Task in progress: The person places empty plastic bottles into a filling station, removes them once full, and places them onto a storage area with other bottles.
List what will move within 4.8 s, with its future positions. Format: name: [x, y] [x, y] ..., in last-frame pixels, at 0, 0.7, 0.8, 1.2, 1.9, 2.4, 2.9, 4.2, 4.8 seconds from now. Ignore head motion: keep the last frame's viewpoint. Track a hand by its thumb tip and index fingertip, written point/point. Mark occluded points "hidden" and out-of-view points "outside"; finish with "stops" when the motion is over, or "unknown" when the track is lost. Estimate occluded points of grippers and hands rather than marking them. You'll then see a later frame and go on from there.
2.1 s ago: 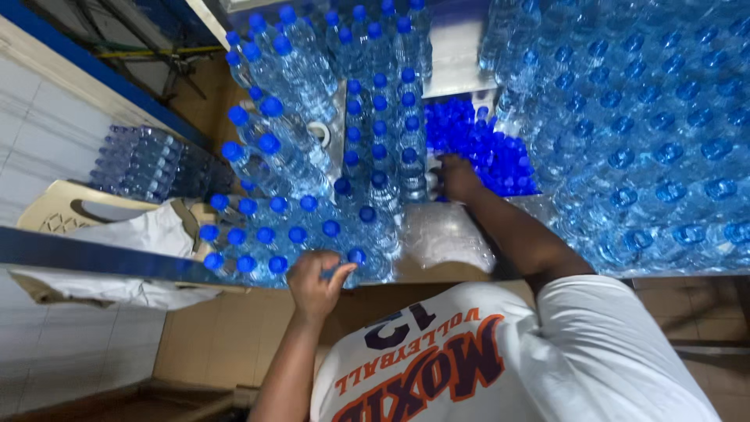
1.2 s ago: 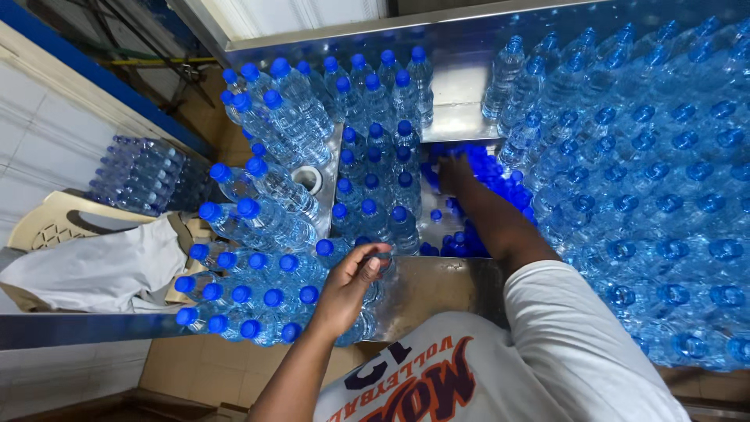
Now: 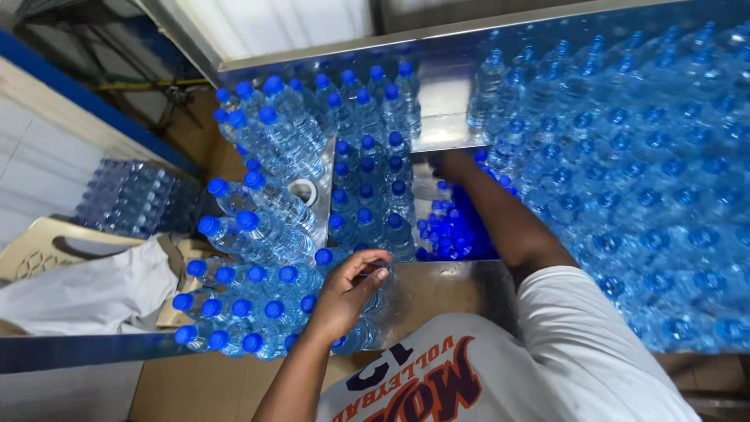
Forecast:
clear plastic water bottle: hidden [504, 152] [500, 155] [457, 183] [386, 270] [386, 268] [385, 265] [363, 292] [363, 292]
blue bottle cap: hidden hidden hidden [546, 158] [460, 220] [461, 219] [470, 246] hidden hidden
left hand: [386, 271]/[388, 254] [375, 272]/[383, 258] [368, 273]/[376, 259] [310, 223]/[331, 197] [347, 290]/[328, 268] [318, 274]/[312, 259] [288, 248]/[304, 227] [370, 264]/[366, 244] [372, 262]/[363, 230]
right hand: [428, 174]/[432, 164] [516, 123]/[518, 113] [511, 128]/[518, 109] [526, 140]/[521, 145] [458, 203]/[427, 192] [456, 187]/[430, 191] [475, 270]/[457, 227] [426, 246]/[420, 243] [452, 145]/[459, 145]

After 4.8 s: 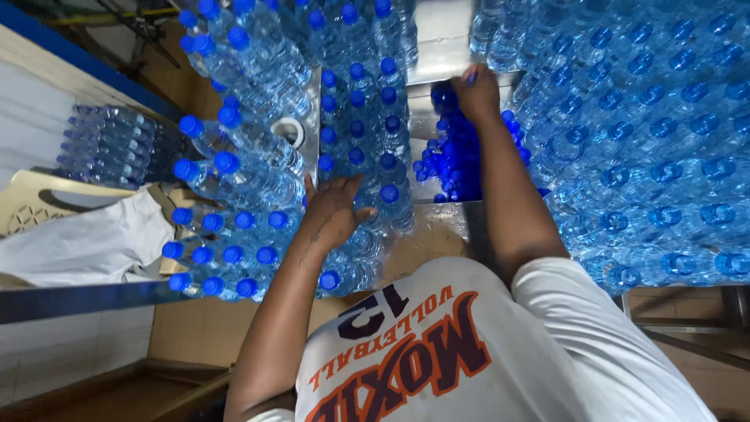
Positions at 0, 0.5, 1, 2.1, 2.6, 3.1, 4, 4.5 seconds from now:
clear plastic water bottle: [507, 38] [504, 34] [482, 220] [370, 349] [405, 330] [389, 266] [396, 224] [396, 224]
clear plastic water bottle: hidden hidden hidden hidden hidden [582, 309] [568, 292] [562, 284]
blue bottle cap: [471, 77] [491, 114] [554, 226] hidden [487, 373] [380, 268] stops
left hand: [373, 209]/[363, 175] [370, 216]/[355, 177] [252, 183]/[276, 145] [291, 271]/[309, 255] [383, 333]/[360, 270] [373, 293]/[356, 220] [379, 287]/[364, 211] [403, 335]/[398, 250]
right hand: [457, 78]/[465, 78] [517, 4]/outside [488, 134]/[476, 121] [456, 312]/[470, 279] [488, 268]/[496, 249] [369, 253]/[380, 231] [523, 219]/[543, 219] [575, 280]/[589, 272]

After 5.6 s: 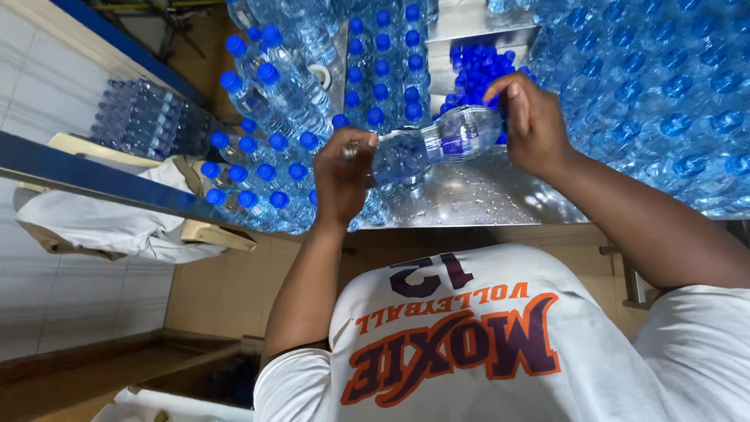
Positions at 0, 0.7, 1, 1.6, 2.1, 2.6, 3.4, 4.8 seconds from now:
clear plastic water bottle: [431, 143] [471, 191] [402, 207] [399, 201] [399, 201] [399, 201] [399, 201] hidden
clear plastic water bottle: hidden hidden hidden hidden outside outside [385, 84] outside
blue bottle cap: [497, 103] [529, 149] [407, 194] [392, 187] [392, 187] [392, 187] [392, 187] hidden
blue bottle cap: hidden hidden hidden hidden hidden hidden [459, 44] outside
left hand: [371, 140]/[376, 149] [417, 258]/[425, 184] [361, 228]/[374, 161] [384, 218]/[399, 135] [406, 171]/[394, 92] [414, 151]/[384, 92] [320, 80]/[319, 84] [426, 166]/[416, 119]
right hand: [517, 86]/[489, 96] [498, 151]/[501, 150] [392, 200]/[388, 182] [447, 104]/[447, 104] outside/[477, 4] outside [452, 13]/outside outside

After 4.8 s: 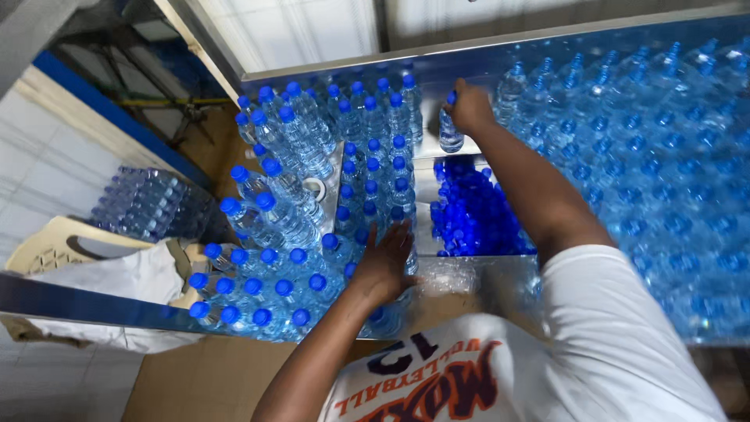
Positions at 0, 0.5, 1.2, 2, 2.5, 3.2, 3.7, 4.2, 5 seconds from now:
clear plastic water bottle: [451, 124] [439, 112] stops
clear plastic water bottle: [509, 96] [509, 96] [506, 103] [412, 181] [392, 222] [412, 221] [479, 137] [465, 110] [465, 113]
blue bottle cap: [451, 98] [441, 80] stops
blue bottle cap: hidden hidden hidden [478, 139] [464, 189] [488, 192] [485, 102] [473, 75] [469, 81]
left hand: [421, 280]/[412, 235] [427, 275]/[419, 228] [426, 273]/[426, 224] [321, 185]/[373, 178] [326, 217]/[338, 216] [361, 244]/[356, 225] [436, 272]/[420, 218] [432, 281]/[419, 227] [437, 288]/[426, 232]
right hand: [443, 105]/[457, 93] [435, 108]/[448, 104] [534, 65]/[538, 49] [464, 142]/[466, 142] [457, 198]/[467, 191] [502, 180]/[487, 198] [476, 116]/[484, 100] [470, 73]/[483, 70] [449, 139]/[456, 130]

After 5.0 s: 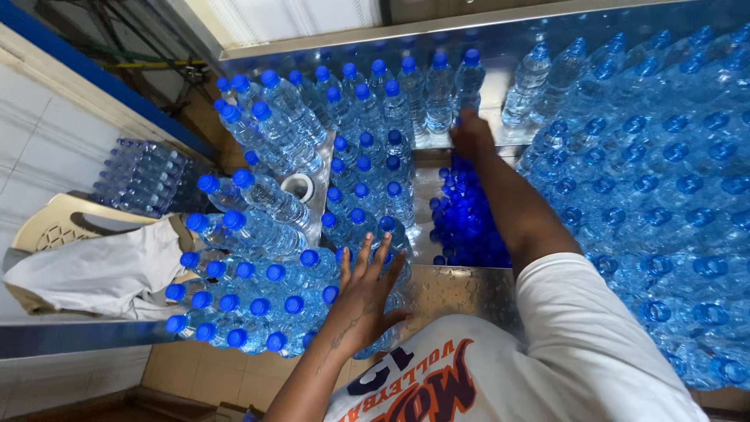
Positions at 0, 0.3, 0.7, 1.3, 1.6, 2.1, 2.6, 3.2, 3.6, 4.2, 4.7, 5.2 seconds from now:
clear plastic water bottle: [526, 86] [527, 89] [523, 101] [448, 195] [402, 312] [395, 322] [398, 286] [514, 143] [507, 101] stops
clear plastic water bottle: hidden hidden hidden hidden hidden hidden hidden hidden hidden [559, 166] [551, 176] [548, 193]
blue bottle cap: hidden hidden hidden [509, 114] [492, 287] [494, 274] [496, 264] [514, 112] [520, 61] stops
left hand: [413, 313]/[405, 252] [411, 312]/[402, 250] [409, 318]/[401, 257] [328, 232]/[358, 198] [332, 287]/[357, 272] [330, 287]/[338, 286] [321, 264]/[335, 260] [426, 295]/[417, 241] [428, 308]/[418, 248] [436, 319]/[422, 258] [439, 331]/[437, 263] [417, 326]/[414, 266]
right hand: [452, 126]/[460, 116] [567, 16]/[560, 26] [536, 64]/[553, 42] [484, 105]/[496, 113] [493, 242]/[453, 245] [486, 306]/[505, 273] [515, 244]/[516, 265] [501, 112]/[511, 97] [513, 64]/[520, 50] [448, 175]/[449, 176] [559, 118]/[567, 116] [548, 113]/[547, 107]

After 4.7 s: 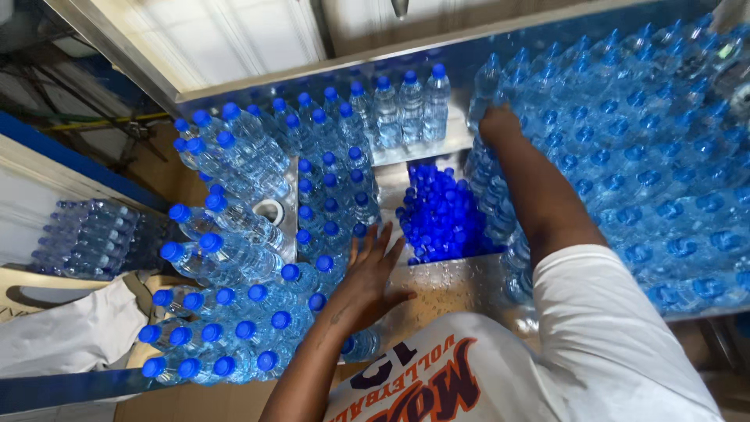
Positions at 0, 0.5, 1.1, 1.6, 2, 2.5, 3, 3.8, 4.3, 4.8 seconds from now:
clear plastic water bottle: [484, 155] [480, 156] [378, 407] [364, 373] [350, 337] [392, 337] [450, 171] [466, 96] [466, 96] hidden
blue bottle cap: hidden hidden [461, 253] hidden hidden hidden [485, 107] [472, 68] [472, 68] hidden
left hand: [416, 300]/[403, 240] [395, 300]/[384, 246] [344, 268]/[343, 244] [331, 309]/[334, 295] [297, 282]/[309, 281] [370, 372]/[376, 359] [382, 278]/[378, 222] [388, 297]/[369, 240] [400, 282]/[341, 223] [328, 263]/[323, 238]
right hand: [484, 117]/[490, 115] [472, 108]/[471, 105] [462, 230]/[436, 225] [434, 227]/[433, 273] [430, 237]/[416, 244] [440, 249]/[439, 268] [463, 112]/[465, 120] [452, 129]/[453, 128] [394, 199]/[392, 197] [400, 220]/[399, 215]

